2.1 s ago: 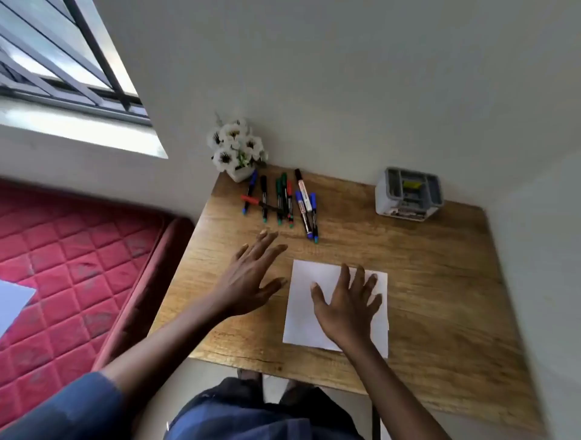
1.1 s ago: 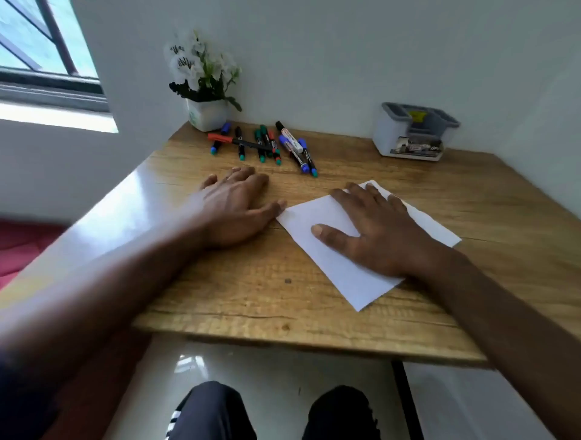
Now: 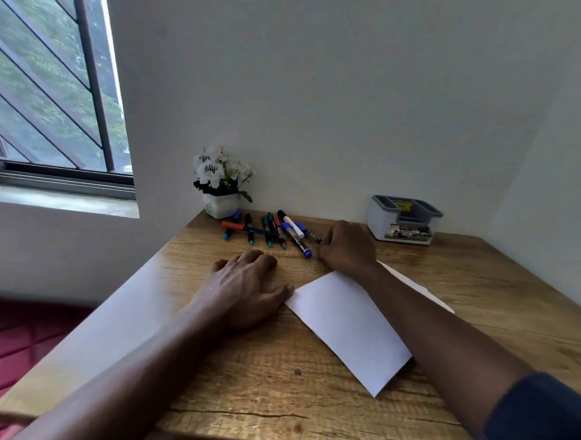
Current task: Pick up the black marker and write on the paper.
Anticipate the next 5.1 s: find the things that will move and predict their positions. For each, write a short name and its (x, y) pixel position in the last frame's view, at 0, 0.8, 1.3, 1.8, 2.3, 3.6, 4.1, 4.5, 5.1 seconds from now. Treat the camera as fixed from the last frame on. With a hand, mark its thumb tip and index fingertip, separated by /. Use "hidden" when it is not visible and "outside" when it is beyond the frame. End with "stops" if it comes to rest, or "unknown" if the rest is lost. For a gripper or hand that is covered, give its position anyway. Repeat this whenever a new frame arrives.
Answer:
thin black marker with teal end: (312, 236) (348, 227) (340, 226) (336, 222) (349, 198) (351, 231) (339, 235) (335, 237) (344, 244)
blue marker cap: (301, 227) (366, 221) (359, 229) (347, 226) (335, 222) hidden (247, 248) (259, 252) (257, 251)
left hand: (293, 283)/(278, 257) (325, 233)/(312, 197) (322, 258)/(320, 226) (323, 257)/(321, 228) (328, 246)/(325, 211) (287, 221)/(292, 215) (260, 249)/(251, 244) (264, 244)/(249, 231) (298, 287)/(259, 228)
right hand: (321, 245)/(330, 241) (358, 233)/(348, 232) (335, 246)/(339, 223) (342, 230)/(340, 213) (339, 207)/(340, 204) (340, 223)/(328, 232) (322, 231)/(310, 239) (320, 233)/(307, 242) (312, 233)/(317, 252)

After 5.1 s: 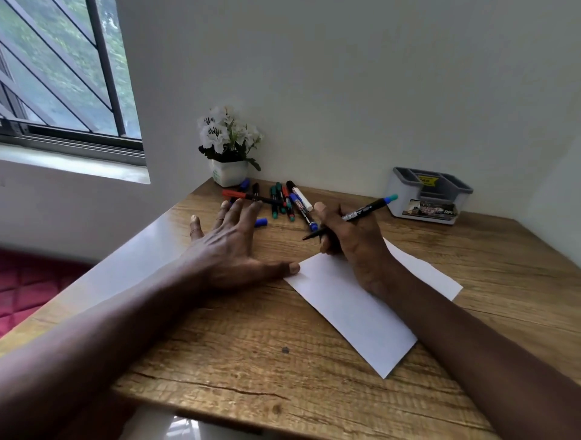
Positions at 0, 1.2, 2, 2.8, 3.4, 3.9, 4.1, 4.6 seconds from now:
thin black marker with teal end: (351, 217) (342, 255) (330, 242) (332, 243) (333, 242) (333, 244) (334, 243) (337, 239)
left hand: (296, 261)/(261, 197) (287, 254)/(258, 208) (286, 256)/(259, 210) (286, 256)/(260, 210) (286, 255)/(249, 206) stops
right hand: (317, 204)/(321, 225) (300, 255)/(295, 258) (291, 265)/(297, 269) (292, 265)/(297, 269) (293, 262)/(299, 268) (292, 259)/(300, 265) (295, 260)/(301, 265) (300, 259)/(305, 266)

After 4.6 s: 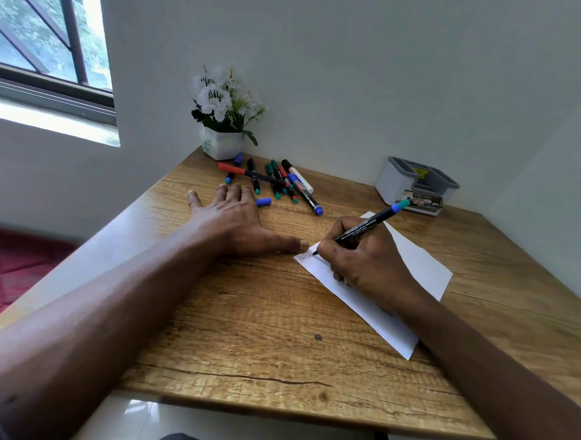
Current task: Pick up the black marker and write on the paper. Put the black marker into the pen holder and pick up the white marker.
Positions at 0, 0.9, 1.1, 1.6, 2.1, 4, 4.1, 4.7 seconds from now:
thin black marker with teal end: (361, 227) (382, 224) (378, 223) (384, 222) (371, 225) (427, 128) (417, 136) (402, 155)
blue marker cap: (263, 202) (260, 203) (267, 187) (305, 209) (327, 222) (443, 107) (428, 118) (407, 146)
left hand: (302, 241)/(249, 183) (265, 204)/(260, 192) (261, 188)/(261, 186) (294, 199)/(304, 208) (317, 218)/(323, 221) unknown
right hand: (319, 244)/(325, 252) (349, 209)/(324, 218) (350, 212)/(334, 211) (360, 213)/(345, 212) (341, 216)/(337, 221) (427, 129)/(450, 94) (415, 138)/(433, 106) (401, 156)/(424, 137)

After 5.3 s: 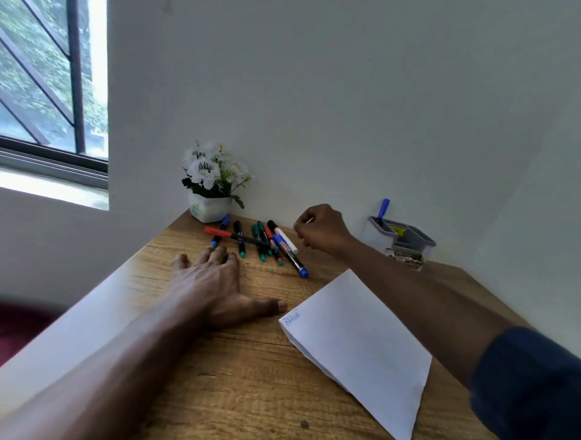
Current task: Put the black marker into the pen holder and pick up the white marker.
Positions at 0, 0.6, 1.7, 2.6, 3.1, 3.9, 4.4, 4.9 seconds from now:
white whiteboard marker: (284, 238) (288, 238) (305, 282) (320, 267) (323, 275) (347, 272) (339, 282) (335, 291)
black marker cap: (272, 225) (274, 223) (287, 270) (265, 258) (258, 269) (259, 274) stops
left hand: (284, 302)/(236, 249) (278, 302)/(235, 247) (286, 271)/(294, 264) (262, 267)/(268, 253) (262, 275)/(253, 262) (274, 278)/(219, 241) unknown
right hand: (298, 227)/(296, 229) (275, 232)/(286, 229) (294, 277)/(280, 270) (323, 261)/(303, 270) (313, 265)/(305, 255) (329, 245)/(309, 267) (304, 270)/(293, 283) (301, 304)/(301, 299)

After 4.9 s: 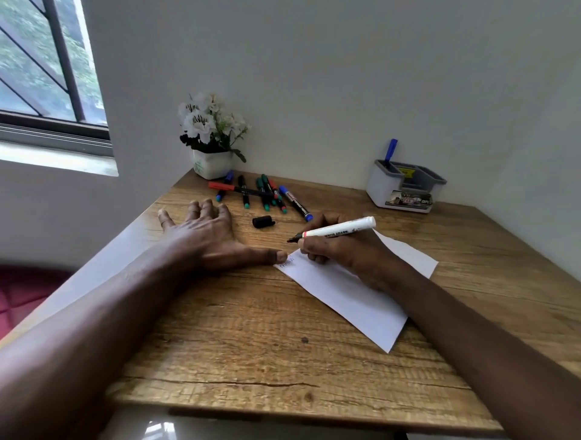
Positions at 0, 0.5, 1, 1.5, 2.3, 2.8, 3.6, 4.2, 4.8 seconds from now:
white whiteboard marker: (334, 230) (336, 226) (335, 227) (338, 226) (344, 221) (343, 222) (344, 222) (364, 212) (348, 212)
left hand: (278, 250)/(221, 202) (280, 250)/(224, 200) (280, 251)/(225, 202) (278, 250)/(225, 202) (279, 250)/(226, 202) (280, 250)/(226, 201) (281, 252)/(227, 203) (281, 225)/(244, 186) (270, 218)/(269, 208)
right hand: (302, 244)/(302, 239) (298, 244)/(312, 249) (297, 245)/(308, 247) (300, 244)/(314, 246) (304, 236)/(317, 242) (303, 236)/(320, 244) (307, 233)/(321, 244) (326, 217)/(326, 223) (323, 206)/(314, 215)

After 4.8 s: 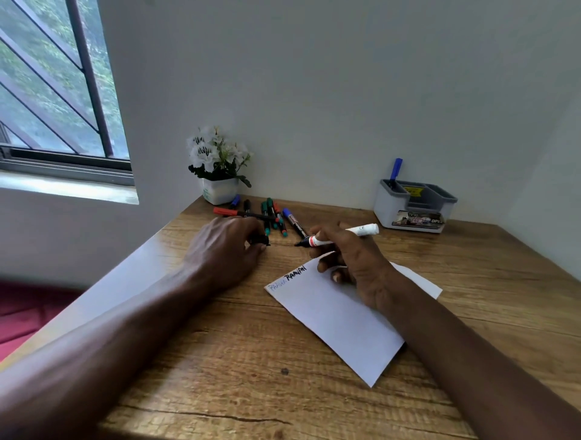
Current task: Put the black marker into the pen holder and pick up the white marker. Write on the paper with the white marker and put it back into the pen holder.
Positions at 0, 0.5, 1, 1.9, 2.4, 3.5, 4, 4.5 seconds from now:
white whiteboard marker: (340, 236) (335, 226) (325, 226) (316, 235) (330, 214) (404, 152) (402, 153) (390, 172)
black marker cap: (259, 239) (275, 233) (282, 233) (278, 242) (315, 185) (416, 129) (414, 130) (395, 166)
left hand: (266, 242)/(266, 233) (272, 238)/(283, 227) (277, 242)/(282, 230) (274, 249)/(279, 243) (283, 253)/(267, 225) (285, 269)/(264, 228) stops
right hand: (315, 230)/(307, 239) (311, 227)/(306, 229) (305, 224)/(299, 231) (298, 233)/(292, 241) (351, 188)/(321, 191) (398, 152)/(423, 119) (398, 150)/(421, 122) (381, 174)/(386, 168)

